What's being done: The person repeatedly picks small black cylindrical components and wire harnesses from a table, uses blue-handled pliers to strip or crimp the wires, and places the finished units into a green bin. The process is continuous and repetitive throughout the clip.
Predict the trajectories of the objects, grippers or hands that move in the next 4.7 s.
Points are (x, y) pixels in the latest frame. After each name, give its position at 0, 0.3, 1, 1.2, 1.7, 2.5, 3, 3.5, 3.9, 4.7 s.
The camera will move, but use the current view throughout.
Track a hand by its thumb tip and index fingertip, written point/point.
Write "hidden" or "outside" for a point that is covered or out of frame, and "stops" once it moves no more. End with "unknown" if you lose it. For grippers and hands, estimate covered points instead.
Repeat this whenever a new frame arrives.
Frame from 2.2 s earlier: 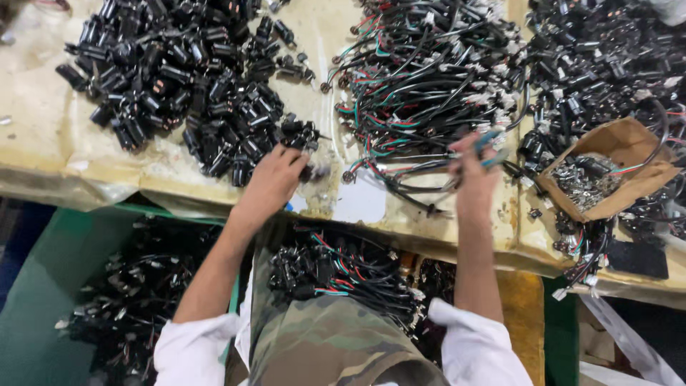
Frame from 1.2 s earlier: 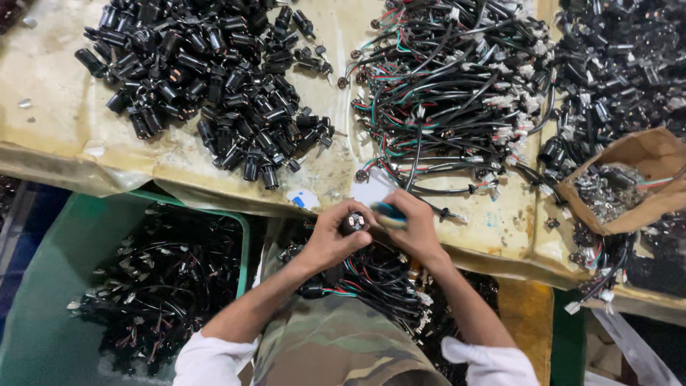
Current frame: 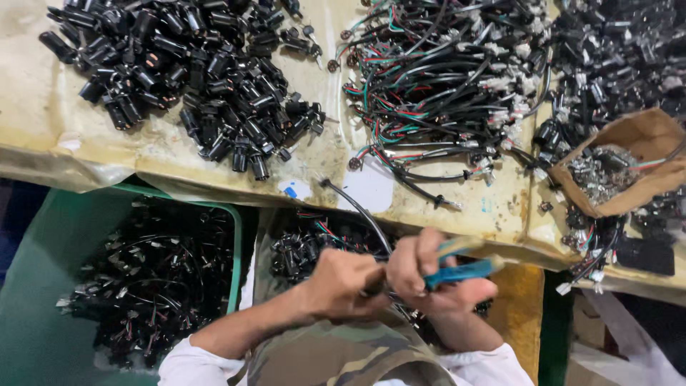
blue-handled pliers: (456, 268) (447, 254) (377, 171) (436, 172) (372, 194) (393, 250) (453, 260) (394, 127) (485, 128) (454, 175)
black cylindrical switch: hidden hidden (290, 122) (295, 117) (345, 189) (357, 258) (374, 291) (347, 241) hidden hidden
black wire harness: hidden hidden (434, 161) (457, 153) (433, 149) (379, 184) (389, 224) (371, 273) hidden hidden
black wire harness: hidden hidden hidden hidden hidden hidden hidden hidden (443, 168) (473, 120)
left hand: (377, 291)/(371, 279) (386, 295)/(381, 277) (311, 140)/(308, 120) (318, 139)/(312, 122) (350, 207)/(352, 182) (368, 271)/(363, 255) (392, 305)/(377, 289) (336, 303)/(350, 283) (340, 203)/(342, 177) (331, 159)/(324, 135)
right hand: (475, 282)/(431, 273) (458, 256)/(429, 260) (390, 172)/(398, 163) (430, 155)/(438, 154) (371, 206)/(375, 186) (371, 252)/(369, 248) (457, 268)/(427, 281) (381, 137)/(401, 132) (449, 120)/(465, 123) (436, 162)/(438, 170)

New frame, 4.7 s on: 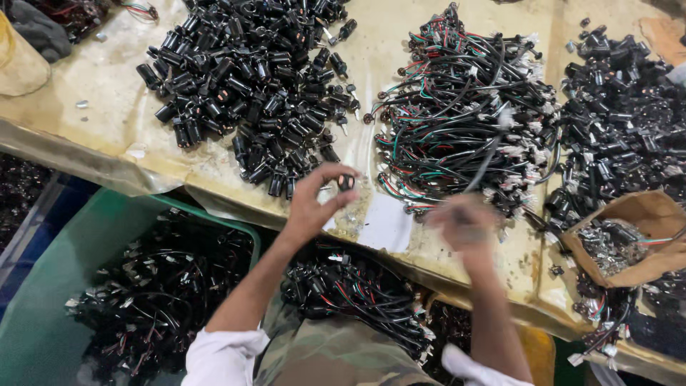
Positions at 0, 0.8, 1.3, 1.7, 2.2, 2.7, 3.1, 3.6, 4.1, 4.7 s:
blue-handled pliers: (463, 218) (396, 236) (400, 256) (461, 281) (442, 253) (375, 204) (403, 233) (370, 229) (470, 271) (492, 310)
black cylindrical switch: (345, 182) (350, 222) (366, 260) (385, 319) (381, 296) hidden hidden hidden hidden hidden
black cylindrical switch: hidden (327, 158) (327, 158) (327, 158) (327, 158) (327, 158) (339, 154) (346, 198) (371, 245) (387, 317)
black wire harness: (480, 172) (433, 194) (356, 228) (385, 255) (375, 240) hidden hidden hidden hidden hidden
black wire harness: hidden hidden hidden hidden hidden (426, 206) (416, 173) (400, 182) (424, 206) (380, 260)
left hand: (355, 194)/(351, 173) (360, 230)/(365, 222) (377, 280)/(385, 264) (397, 326)/(387, 315) (394, 310)/(382, 297) (344, 308)/(363, 287) (332, 165)/(333, 150) (339, 196)/(357, 204) (379, 263)/(386, 242) (395, 328)/(388, 309)
right hand: (447, 205)/(448, 212) (384, 241)/(393, 233) (377, 259)/(383, 252) (467, 285)/(435, 300) (432, 244)/(419, 266) (382, 208)/(385, 197) (395, 227)/(396, 225) (375, 237)/(379, 223) (404, 260)/(421, 249) (506, 335)/(458, 315)

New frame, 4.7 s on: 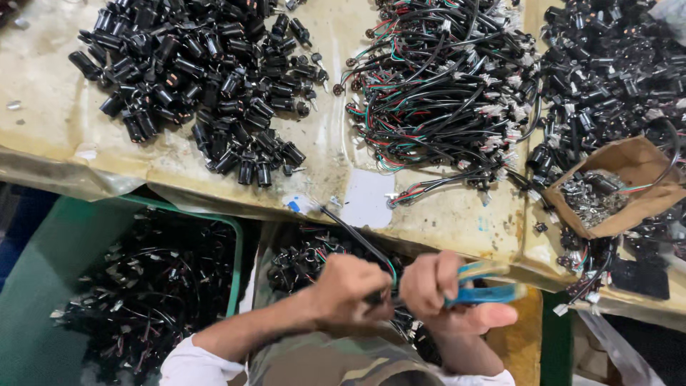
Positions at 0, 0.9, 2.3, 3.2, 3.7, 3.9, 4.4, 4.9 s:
blue-handled pliers: (480, 284) (398, 173) (422, 218) (477, 277) (450, 240) (418, 210) (503, 140) (388, 141)
black cylindrical switch: (293, 153) (293, 153) (352, 227) (382, 297) (340, 287) (319, 300) hidden hidden
black wire harness: hidden (419, 167) (401, 172) (378, 232) (375, 247) (365, 314) (385, 296) (375, 309)
black wire harness: hidden hidden hidden (401, 171) (401, 171) (401, 171) (472, 136) hidden
left hand: (385, 307)/(377, 289) (315, 199)/(332, 180) (359, 224)/(365, 223) (383, 303)/(379, 288) (346, 304)/(352, 287) (329, 322)/(348, 311) (349, 300)/(372, 287) (350, 315)/(371, 282)
right hand: (495, 310)/(446, 292) (389, 179)/(394, 169) (392, 216)/(402, 211) (504, 297)/(448, 286) (423, 233)/(416, 235) (409, 208)/(419, 191) (490, 154)/(501, 143) (386, 145)/(398, 133)

